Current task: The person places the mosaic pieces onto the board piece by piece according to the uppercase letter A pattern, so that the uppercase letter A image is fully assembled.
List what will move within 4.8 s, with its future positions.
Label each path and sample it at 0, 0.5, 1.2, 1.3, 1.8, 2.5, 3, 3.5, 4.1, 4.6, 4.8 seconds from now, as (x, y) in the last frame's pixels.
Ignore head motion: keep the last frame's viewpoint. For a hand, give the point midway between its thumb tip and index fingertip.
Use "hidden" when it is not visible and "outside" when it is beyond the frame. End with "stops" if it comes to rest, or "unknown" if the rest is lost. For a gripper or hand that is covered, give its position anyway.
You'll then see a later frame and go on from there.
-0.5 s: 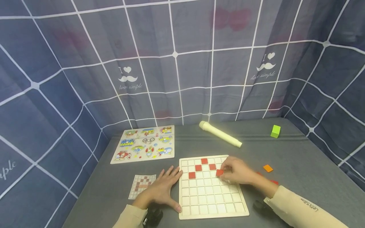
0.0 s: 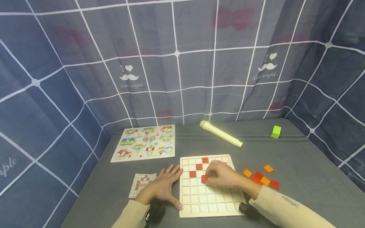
red square mosaic tile: (205, 179) (197, 177) stops
right hand: (205, 183) (197, 181) (195, 180) (195, 180) (195, 180) (195, 180) (194, 180) (195, 180) (233, 176) (278, 184) (275, 186)

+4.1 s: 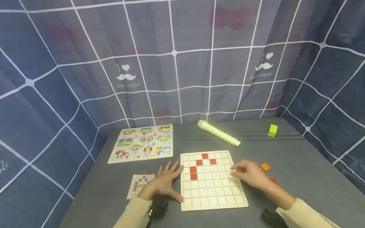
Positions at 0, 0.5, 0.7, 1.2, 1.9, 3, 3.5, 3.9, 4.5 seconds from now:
red square mosaic tile: (274, 181) (274, 181) (274, 181) (272, 182) (279, 183) (217, 176) (201, 183) (197, 183) (195, 183)
right hand: (231, 174) (276, 182) (273, 184) (273, 187) (280, 187) (219, 180) (203, 187) (198, 186) (196, 187)

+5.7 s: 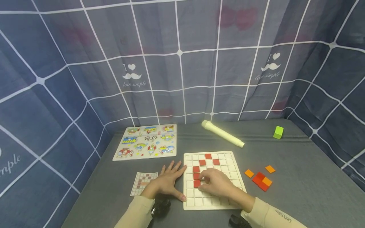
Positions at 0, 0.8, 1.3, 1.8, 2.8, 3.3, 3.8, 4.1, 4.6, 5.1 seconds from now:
red square mosaic tile: (260, 175) (260, 175) (260, 175) (260, 175) (260, 175) (260, 175) (263, 175) (264, 174) (266, 174) (267, 174)
red square mosaic tile: (257, 181) (257, 181) (257, 181) (257, 181) (257, 181) (257, 181) (256, 170) (257, 169) stops
right hand: (198, 187) (198, 186) (202, 184) (212, 185) (222, 174) (257, 177) (259, 171) (262, 173) (270, 177) (270, 179)

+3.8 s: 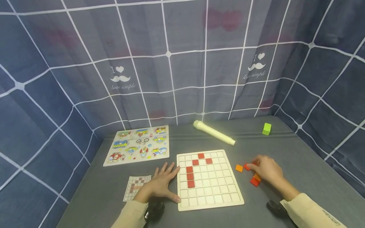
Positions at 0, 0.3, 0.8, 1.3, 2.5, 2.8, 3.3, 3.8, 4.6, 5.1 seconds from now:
red square mosaic tile: (253, 170) (255, 170) (257, 169) (258, 170) (228, 161) (224, 161) (221, 163) (217, 166) stops
right hand: (251, 167) (253, 169) (260, 173) (261, 174) (229, 164) (226, 165) (222, 166) (219, 169) stops

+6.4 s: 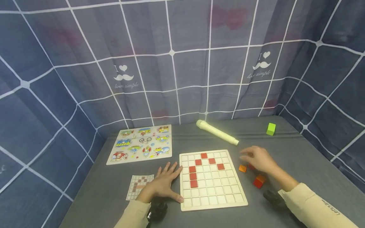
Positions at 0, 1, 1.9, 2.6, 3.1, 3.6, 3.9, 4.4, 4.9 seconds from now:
red square mosaic tile: (252, 167) (253, 165) (247, 162) (225, 171) (222, 174) stops
right hand: (240, 157) (255, 168) (247, 167) (227, 175) stops

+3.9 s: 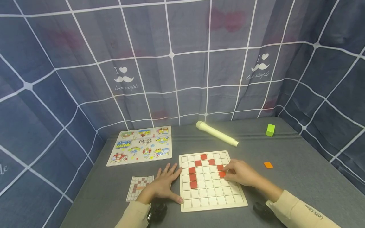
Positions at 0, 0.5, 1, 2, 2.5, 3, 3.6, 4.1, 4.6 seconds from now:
right hand: (224, 176) (224, 176) (225, 176) (243, 175) (258, 176) (259, 183) (258, 185) stops

